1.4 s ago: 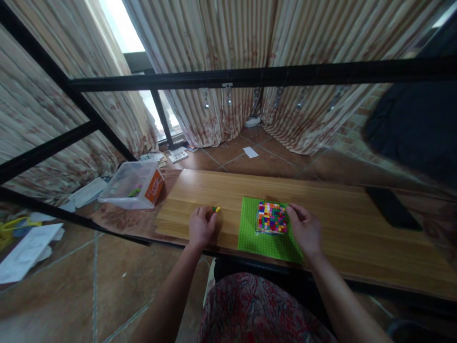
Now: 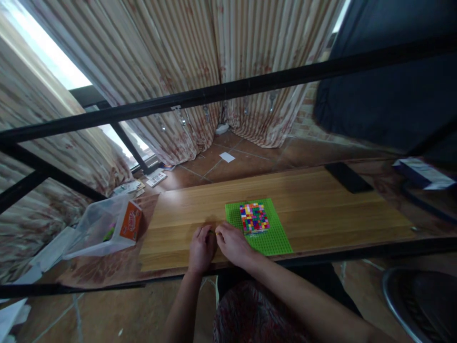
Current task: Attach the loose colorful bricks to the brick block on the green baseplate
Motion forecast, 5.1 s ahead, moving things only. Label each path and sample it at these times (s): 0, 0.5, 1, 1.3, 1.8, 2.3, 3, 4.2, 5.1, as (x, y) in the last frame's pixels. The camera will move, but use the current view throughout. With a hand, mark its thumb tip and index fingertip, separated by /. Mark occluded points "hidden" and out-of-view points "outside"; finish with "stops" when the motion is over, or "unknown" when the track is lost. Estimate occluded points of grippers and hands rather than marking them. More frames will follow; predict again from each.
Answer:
small yellow brick: (218, 234) (268, 209) (260, 207) (260, 205) hidden hidden hidden hidden hidden
small yellow brick: hidden hidden hidden hidden hidden hidden (210, 233) (258, 206) hidden
left hand: (211, 235)/(214, 228) (212, 234)/(213, 229) (212, 234)/(213, 230) (212, 234)/(214, 230) (213, 234)/(215, 231) (211, 235)/(214, 230) (200, 240)/(199, 224) (209, 236)/(214, 233) (209, 236)/(215, 233)
right hand: (220, 235)/(216, 238) (268, 211)/(265, 212) (261, 209)/(261, 208) (260, 207)/(262, 207) (257, 206)/(259, 206) (262, 209)/(262, 210) (217, 233)/(213, 236) (260, 206)/(260, 205) (257, 201)/(256, 200)

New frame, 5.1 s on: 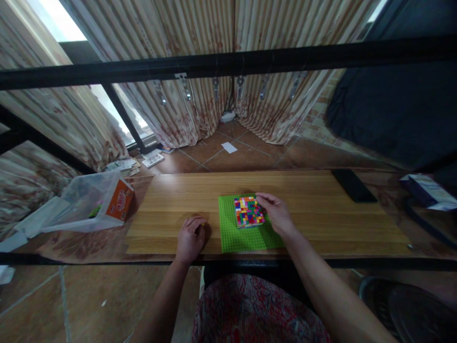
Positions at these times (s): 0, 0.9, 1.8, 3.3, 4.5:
small yellow brick: hidden (202, 225) (239, 230) (252, 199) hidden
left hand: (201, 226)/(208, 223) (199, 228)/(203, 225) (207, 226)/(208, 226) (249, 204)/(251, 206) (241, 215)/(239, 200)
right hand: (257, 197)/(256, 195) (226, 213)/(221, 213) (240, 230)/(235, 232) (254, 204)/(254, 202) (262, 204)/(261, 195)

